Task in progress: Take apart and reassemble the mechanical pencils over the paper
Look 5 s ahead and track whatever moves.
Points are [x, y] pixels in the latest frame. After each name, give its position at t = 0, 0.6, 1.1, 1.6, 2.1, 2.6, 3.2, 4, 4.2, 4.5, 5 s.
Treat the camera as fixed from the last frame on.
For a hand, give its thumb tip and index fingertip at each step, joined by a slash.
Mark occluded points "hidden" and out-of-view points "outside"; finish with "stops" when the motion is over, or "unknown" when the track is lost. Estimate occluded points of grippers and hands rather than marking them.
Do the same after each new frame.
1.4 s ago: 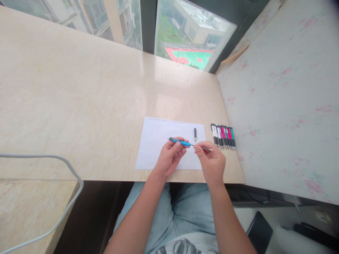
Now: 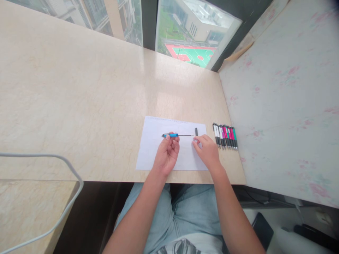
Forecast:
blue mechanical pencil: [173, 135] [173, 136] [179, 138] [179, 138] [181, 140] [183, 140] [184, 141] [180, 138] stops
black pencil grip with metal tip: [197, 132] [197, 132] [197, 132] [197, 132] [197, 132] [197, 132] [197, 132] [198, 134] [197, 134] [210, 143] [218, 145]
left hand: [169, 136]/[170, 135] [170, 136]/[171, 135] [176, 138]/[176, 135] [178, 138]/[178, 136] [179, 139]/[180, 137] [181, 140]/[182, 138] [182, 141]/[183, 139] [178, 139]/[178, 137] stops
right hand: [195, 142]/[193, 140] [196, 144]/[193, 148] [198, 143]/[194, 145] [215, 143]/[211, 142] [207, 143]/[204, 141] [201, 144]/[200, 142] [202, 144]/[202, 144] [199, 140]/[200, 137] [201, 139]/[199, 138] [216, 146]/[216, 144] [226, 149]/[225, 146]

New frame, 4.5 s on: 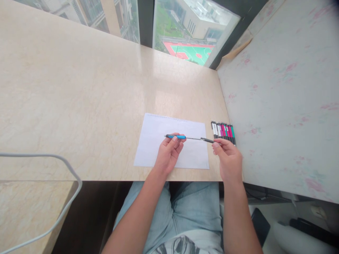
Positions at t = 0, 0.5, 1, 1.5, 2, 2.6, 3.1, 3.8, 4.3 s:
blue mechanical pencil: [179, 137] [180, 138] [182, 139] [186, 141] stops
black pencil grip with metal tip: [208, 140] [215, 143] [205, 143] [200, 144] stops
left hand: [177, 138]/[177, 136] [178, 138]/[178, 136] [182, 140]/[181, 137] [184, 141]/[184, 139] stops
right hand: [214, 144]/[214, 141] [223, 146]/[223, 143] [212, 146]/[212, 143] [207, 147]/[206, 144] [206, 148]/[206, 144] [206, 148]/[206, 145] [207, 146]/[205, 147] [207, 147]/[206, 142] [208, 146]/[205, 150]

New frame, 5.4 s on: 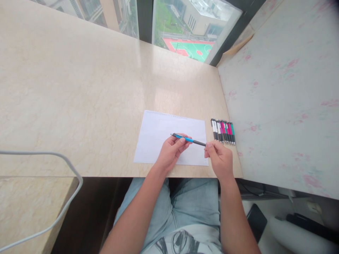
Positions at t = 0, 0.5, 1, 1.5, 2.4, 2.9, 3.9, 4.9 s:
blue mechanical pencil: [189, 140] [188, 139] [188, 139] [186, 138] [188, 140] [186, 144] [216, 148] [217, 149]
black pencil grip with metal tip: [200, 143] [199, 141] [199, 142] [196, 140] [198, 143] [188, 157] [207, 151] [207, 152]
left hand: [186, 139]/[186, 137] [185, 138]/[185, 136] [186, 139]/[185, 136] [184, 137]/[183, 136] [186, 139]/[185, 137] [187, 139]/[188, 140] [177, 151]/[178, 145] [177, 151]/[178, 144]
right hand: [207, 144]/[206, 155] [207, 140]/[202, 148] [207, 137]/[203, 148] [202, 140]/[201, 142] [205, 140]/[204, 153] [196, 141]/[189, 141] [235, 139]/[226, 148] [235, 143]/[227, 149]

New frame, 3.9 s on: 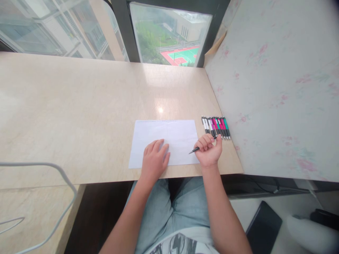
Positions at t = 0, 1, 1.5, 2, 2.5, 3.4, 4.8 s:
blue mechanical pencil: [204, 145] [205, 146] [205, 145] [205, 147] [206, 147] [203, 145] [189, 119]
right hand: [221, 133]/[214, 143] [220, 137]/[215, 145] [221, 136]/[217, 143] [220, 139]/[218, 144] [221, 138]/[218, 145] [210, 133]/[209, 130] [179, 115]/[182, 122]

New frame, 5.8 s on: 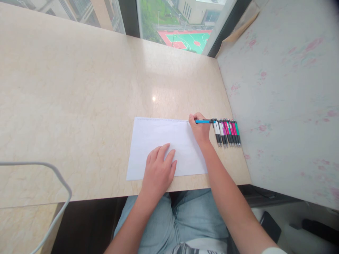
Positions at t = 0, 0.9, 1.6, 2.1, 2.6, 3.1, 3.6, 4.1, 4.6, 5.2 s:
blue mechanical pencil: [201, 121] [211, 117] [215, 142] [217, 139] [206, 132] [209, 133] [212, 132] stops
black pencil grip with metal tip: hidden hidden [212, 154] [216, 151] hidden hidden hidden [213, 139] stops
right hand: [192, 115]/[194, 124] [207, 114]/[203, 119] [217, 141]/[221, 129] [218, 146]/[220, 130] [213, 138]/[214, 130] [212, 143]/[212, 144] [218, 141]/[218, 143] [191, 162]/[191, 150] stops

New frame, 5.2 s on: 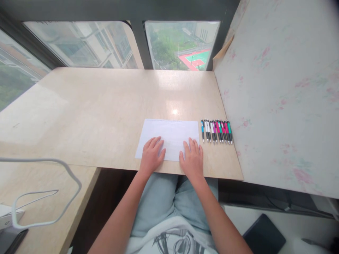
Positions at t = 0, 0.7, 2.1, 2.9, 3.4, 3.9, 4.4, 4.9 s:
bunch of colored mechanical pencils: [218, 131] [218, 131] [215, 127] [220, 124] [153, 140] [131, 124] [131, 120] [128, 118]
left hand: [164, 149]/[165, 142] [164, 149]/[166, 141] [168, 152]/[167, 142] [167, 152]/[167, 142] [161, 140]/[165, 139] [137, 127]/[136, 127] [132, 122]/[130, 120] [129, 116]/[124, 112]
right hand: [183, 153]/[184, 143] [184, 153]/[185, 143] [203, 132]/[225, 127] [220, 132]/[223, 129] [159, 151]/[157, 143] [167, 148]/[165, 136] [206, 143]/[205, 138] [207, 144]/[206, 139]

